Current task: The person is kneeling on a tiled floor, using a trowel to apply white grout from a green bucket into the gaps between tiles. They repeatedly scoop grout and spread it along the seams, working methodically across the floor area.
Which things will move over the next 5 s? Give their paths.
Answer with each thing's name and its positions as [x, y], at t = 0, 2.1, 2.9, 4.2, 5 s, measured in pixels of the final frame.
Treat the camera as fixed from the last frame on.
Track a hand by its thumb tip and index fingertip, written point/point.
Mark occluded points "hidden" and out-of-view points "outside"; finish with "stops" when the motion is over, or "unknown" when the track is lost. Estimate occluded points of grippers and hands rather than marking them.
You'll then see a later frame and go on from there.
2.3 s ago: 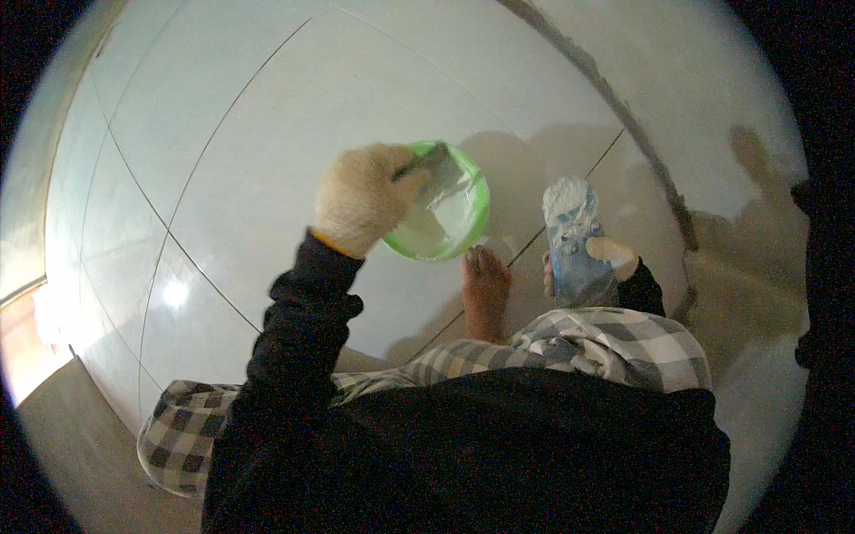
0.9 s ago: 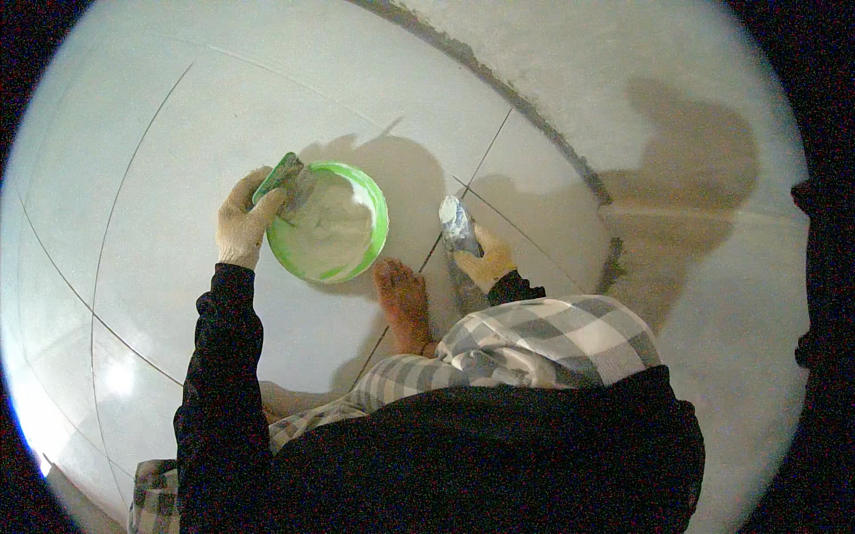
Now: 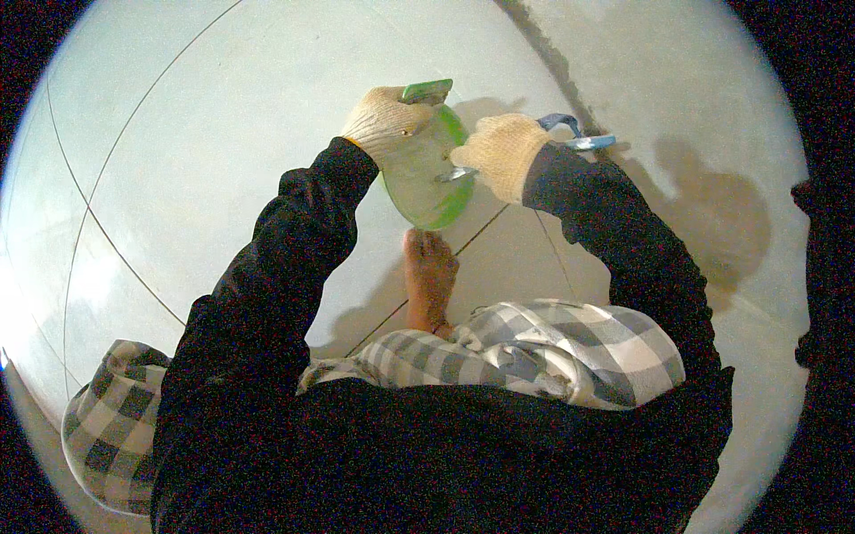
green-handled scraper: [427, 96] [324, 73] stops
blue flip-flop sandal: [550, 144] [581, 153] [606, 159] [602, 130] [574, 145]
left hand: [430, 117]/[428, 110] [263, 162]/[223, 147] [265, 160]/[224, 145] stops
right hand: [482, 166]/[468, 161] [577, 167]/[583, 132] [601, 151]/[605, 134] [603, 134]/[596, 124] [587, 163]/[573, 147]

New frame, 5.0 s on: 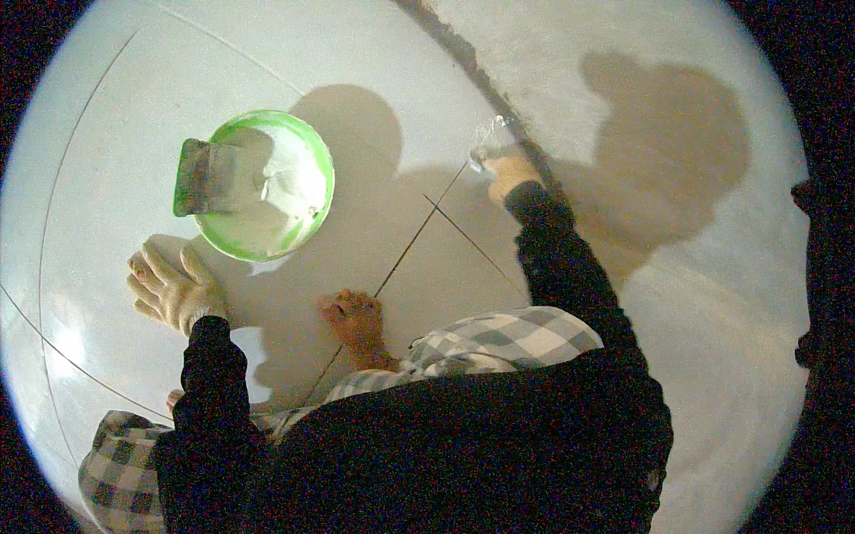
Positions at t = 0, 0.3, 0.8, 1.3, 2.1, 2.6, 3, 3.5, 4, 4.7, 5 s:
blue flip-flop sandal: [486, 159] [504, 129] [543, 181] [509, 116] [536, 142] [506, 170] [491, 134] [512, 234] [505, 231] [494, 239] [497, 193]
right hand: [499, 178]/[485, 159] [514, 141]/[503, 115] [544, 190]/[545, 169] [515, 127]/[506, 105] [542, 146]/[531, 126] [516, 180]/[497, 169] [501, 154]/[499, 136] [517, 199]/[509, 186] [503, 223]/[519, 211] [503, 201]/[520, 195] [497, 181]/[513, 180]

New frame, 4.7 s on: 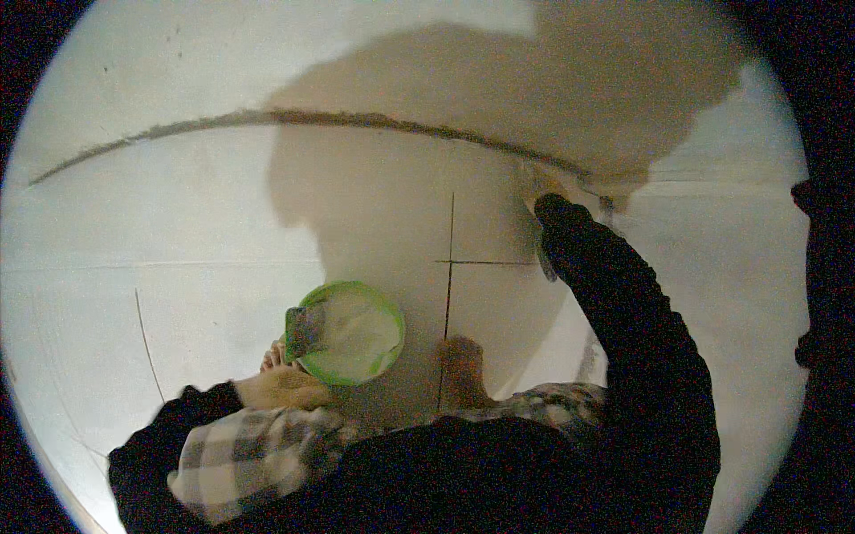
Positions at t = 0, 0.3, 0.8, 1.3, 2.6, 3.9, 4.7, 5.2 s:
blue flip-flop sandal: [537, 224] [512, 187] [483, 177] [471, 213] [426, 219] [495, 292] [452, 356] [491, 393]
left hand: [321, 394]/[329, 401] [334, 371]/[341, 378] [321, 356]/[328, 365] [315, 351]/[322, 359] [300, 355]/[306, 361] [310, 364]/[312, 367] [278, 352]/[283, 322] [218, 307]/[225, 283]
right hand: [524, 185]/[537, 167] [503, 177]/[518, 162] [474, 187]/[461, 171] [469, 210]/[482, 191] [441, 229]/[431, 214] [493, 260]/[499, 247] [473, 336]/[472, 326] [485, 416]/[486, 384]

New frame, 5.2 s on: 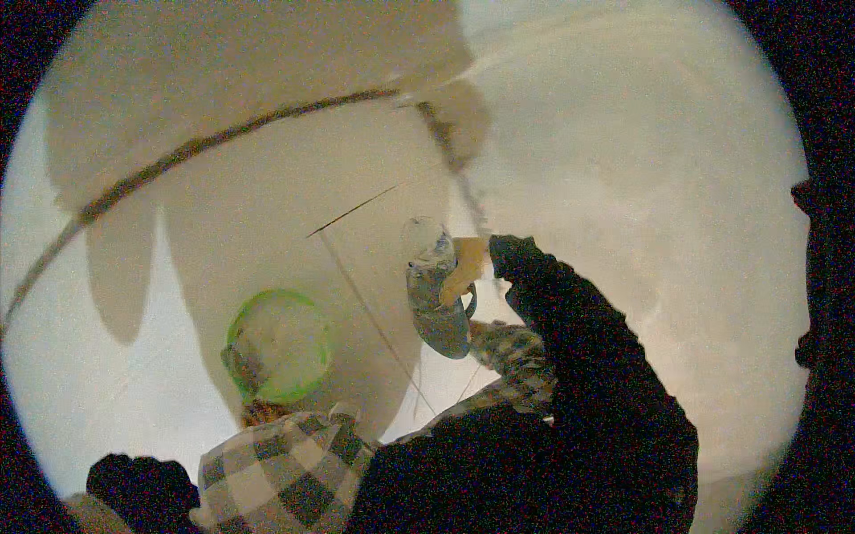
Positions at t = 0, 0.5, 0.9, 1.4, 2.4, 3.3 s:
green-handled scraper: [242, 367] [242, 367] [242, 367] [242, 367] [314, 249] [324, 228]
blue flip-flop sandal: [436, 287] [457, 255] [411, 247] [430, 225] [406, 229] [445, 221]
left hand: [195, 385]/[181, 361] [236, 399]/[209, 374] [396, 465]/[329, 455] [244, 339]/[228, 335] [301, 234]/[294, 236] [310, 214]/[301, 208]
right hand: [446, 305]/[426, 284] [452, 261]/[436, 248] [403, 219]/[366, 232] [436, 195]/[398, 213] [405, 244]/[387, 212] [448, 206]/[422, 214]

